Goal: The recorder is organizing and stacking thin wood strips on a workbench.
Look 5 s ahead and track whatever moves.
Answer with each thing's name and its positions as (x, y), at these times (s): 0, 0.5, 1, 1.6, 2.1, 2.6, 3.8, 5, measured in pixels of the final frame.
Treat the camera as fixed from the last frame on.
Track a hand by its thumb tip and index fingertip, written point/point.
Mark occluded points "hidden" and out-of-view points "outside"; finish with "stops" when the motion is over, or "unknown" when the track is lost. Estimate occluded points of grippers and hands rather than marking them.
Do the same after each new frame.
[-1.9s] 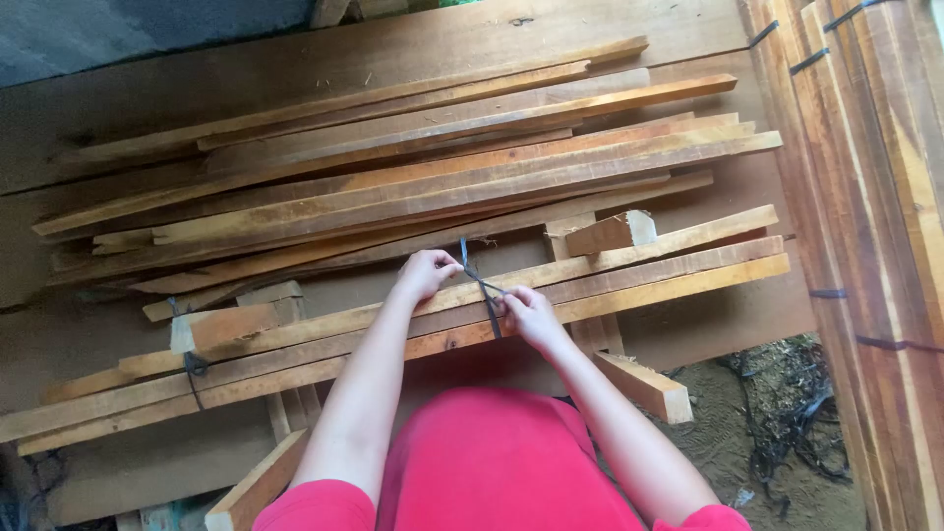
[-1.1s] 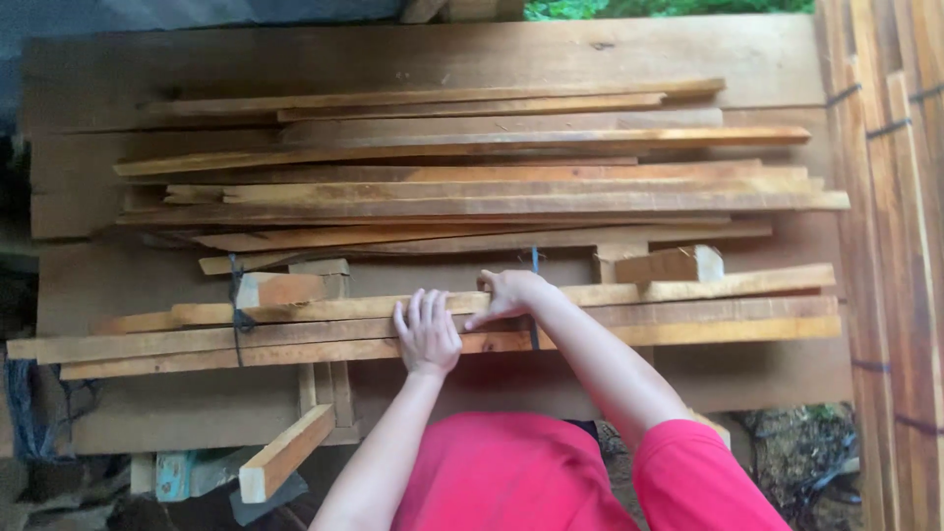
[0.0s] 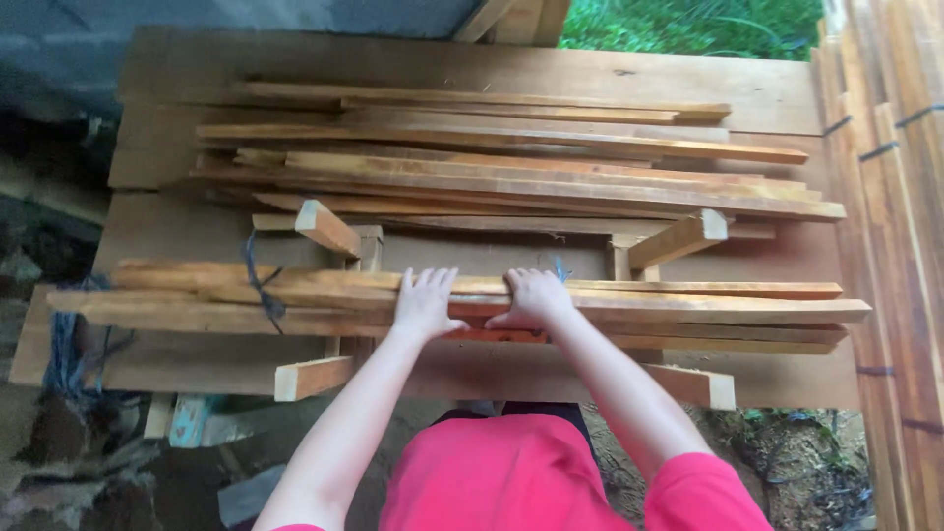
left hand: (459, 328)/(455, 269) (451, 337)/(454, 285) (455, 342)/(453, 294) (453, 344)/(453, 298) (454, 342)/(452, 296) (438, 342)/(448, 297) (452, 339)/(458, 292) (439, 303)/(451, 332)
right hand: (491, 327)/(509, 283) (497, 337)/(508, 294) (510, 346)/(515, 305) (502, 349)/(511, 304) (500, 347)/(508, 304) (503, 346)/(512, 304) (490, 341)/(502, 294) (483, 331)/(497, 308)

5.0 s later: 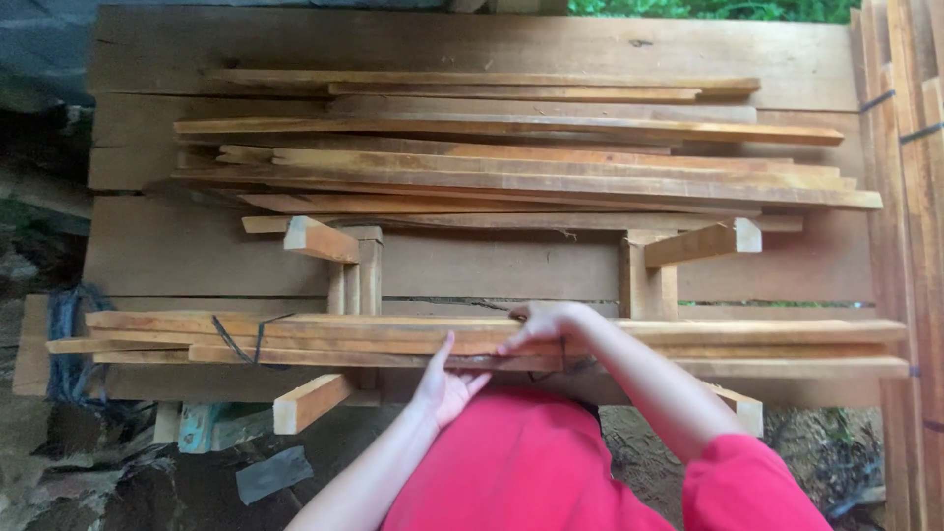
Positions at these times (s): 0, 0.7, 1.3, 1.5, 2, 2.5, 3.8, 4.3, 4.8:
tied bundle of wood strips: (475, 341) (473, 288) (473, 288) (472, 289) (473, 289) (469, 286) (485, 349) (485, 352) (476, 352)
left hand: (452, 327)/(464, 349) (467, 292)/(460, 310) (486, 301)/(478, 298) (480, 331)/(471, 251) (470, 323)/(476, 253) (474, 318)/(480, 249) (460, 372)/(469, 320) (471, 374)/(476, 321) (478, 375)/(477, 323)
right hand: (500, 356)/(513, 322) (512, 324)/(515, 254) (506, 327)/(515, 255) (509, 326)/(516, 255) (512, 324)/(518, 253) (492, 280)/(512, 267) (518, 382)/(516, 324) (515, 386)/(527, 331) (510, 378)/(525, 332)

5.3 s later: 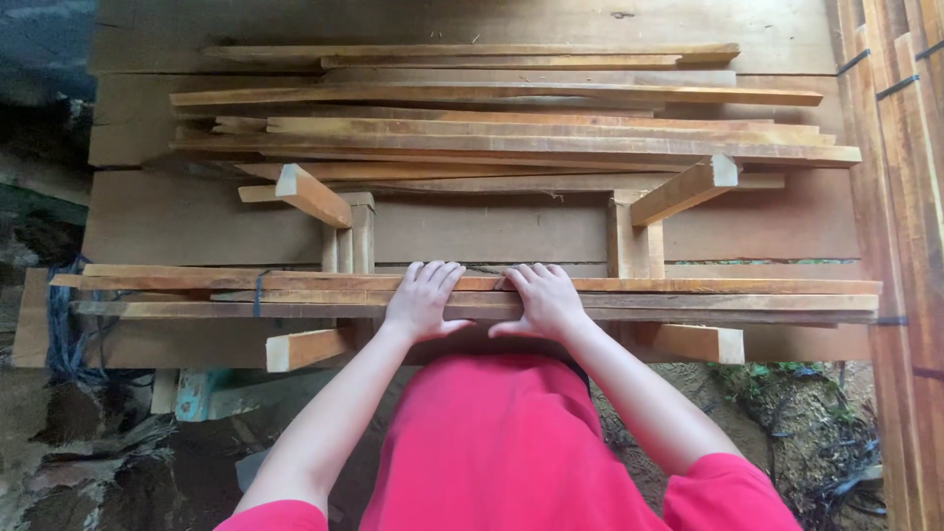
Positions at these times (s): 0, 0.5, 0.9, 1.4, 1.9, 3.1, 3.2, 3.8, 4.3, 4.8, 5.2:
tied bundle of wood strips: (469, 296) (465, 293) (466, 292) (464, 288) (465, 285) (461, 263) (457, 255) (453, 240) stops
left hand: (464, 324)/(464, 266) (459, 323)/(465, 262) (452, 322)/(461, 268) (476, 310)/(470, 271) (455, 262)/(455, 292) (450, 272)/(462, 291) (454, 267)/(465, 274) (461, 236)/(464, 251) (396, 248)/(405, 266) (395, 245)/(411, 254) (385, 237)/(407, 252)
right hand: (496, 335)/(504, 274) (512, 324)/(514, 270) (512, 323)/(515, 273) (504, 320)/(512, 269) (487, 291)/(502, 284) (497, 284)/(501, 230) (498, 282)/(498, 220) (502, 271)/(500, 203) (501, 269)/(497, 201) (505, 270)/(500, 205) (499, 276)/(508, 204)

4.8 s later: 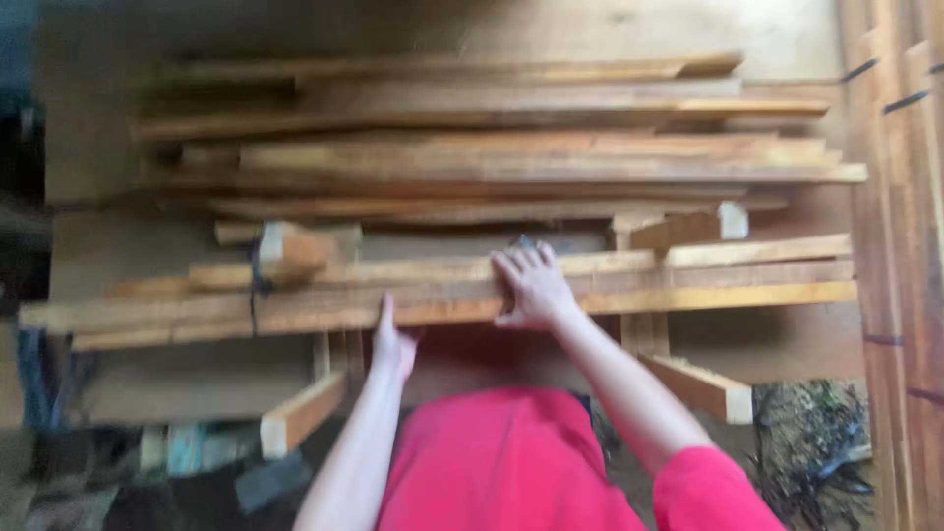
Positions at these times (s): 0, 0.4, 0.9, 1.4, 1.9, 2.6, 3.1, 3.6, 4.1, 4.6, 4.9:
tied bundle of wood strips: (445, 291) (445, 291) (444, 294) (448, 294) (450, 292) (446, 294) (448, 289) (443, 277) (446, 286) (479, 309) (510, 358)
left hand: (386, 291)/(402, 293) (375, 286)/(398, 293) (381, 287)/(393, 291) (335, 306)/(362, 309) (337, 276)/(360, 308) (333, 284)/(357, 310) (335, 278)/(358, 302) (332, 265)/(354, 296) (332, 302)/(352, 308) (311, 326)/(340, 313) (327, 382)/(349, 336)
right hand: (502, 322)/(495, 254) (496, 326)/(504, 253) (489, 332)/(504, 254) (526, 271)/(559, 268) (528, 269)/(544, 217) (540, 310)/(570, 244) (551, 284)/(572, 255) (553, 273)/(568, 254) (548, 275)/(564, 255) (578, 309)/(595, 278) (687, 368)/(695, 316)

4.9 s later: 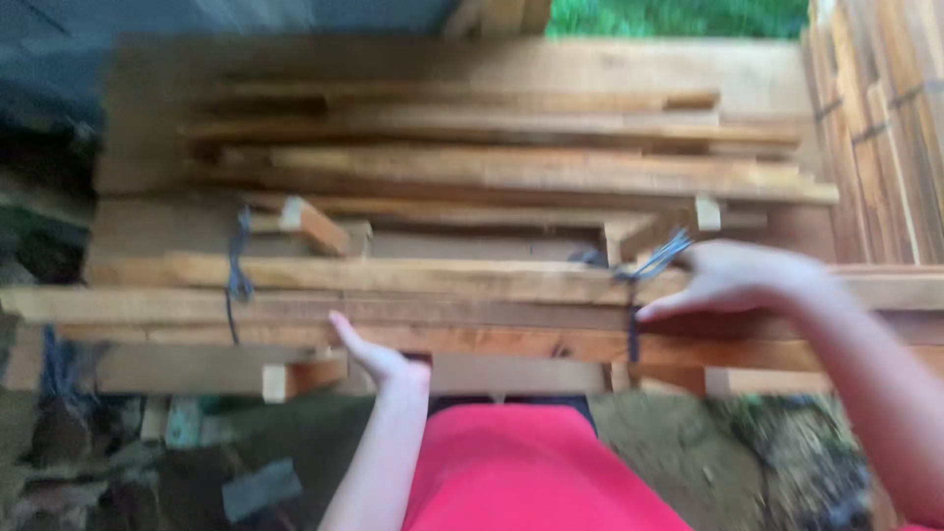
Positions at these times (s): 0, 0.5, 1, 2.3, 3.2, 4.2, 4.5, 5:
tied bundle of wood strips: (494, 313) (600, 309) (874, 285) outside outside outside stops
left hand: (331, 321)/(354, 301) (542, 290)/(556, 265) outside/(900, 222) outside outside (660, 156)/(655, 136) (461, 230)/(451, 214) (380, 235)/(373, 224)
right hand: (653, 318)/(664, 281) (895, 421)/(894, 364) outside outside outside (895, 270)/(939, 244) (710, 280)/(736, 245) (610, 226)/(619, 206)

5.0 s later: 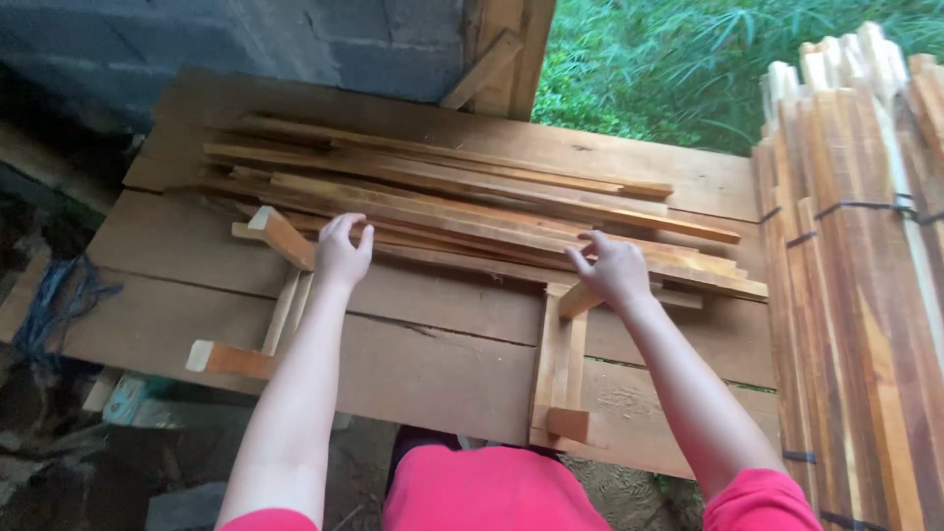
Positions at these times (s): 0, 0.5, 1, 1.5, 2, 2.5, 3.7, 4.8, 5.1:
long thin wood strip: (472, 183) (472, 183) (472, 183) (472, 183) (472, 183) (464, 194) (472, 260) (446, 307) (436, 335)
left hand: (370, 229)/(366, 219) (329, 201)/(325, 193) (326, 187)/(320, 190) (317, 181)/(308, 187) (355, 171)/(347, 169) (415, 185)/(415, 165) (388, 248)/(387, 237) (401, 289)/(393, 286) (390, 317)/(383, 313)
right hand: (571, 253)/(582, 238) (583, 232)/(602, 230) (592, 224)/(609, 226) (589, 217)/(605, 219) (544, 197)/(561, 191) (510, 197)/(517, 173) (498, 271)/(510, 260) (470, 301)/(482, 294) (462, 334)/(474, 325)

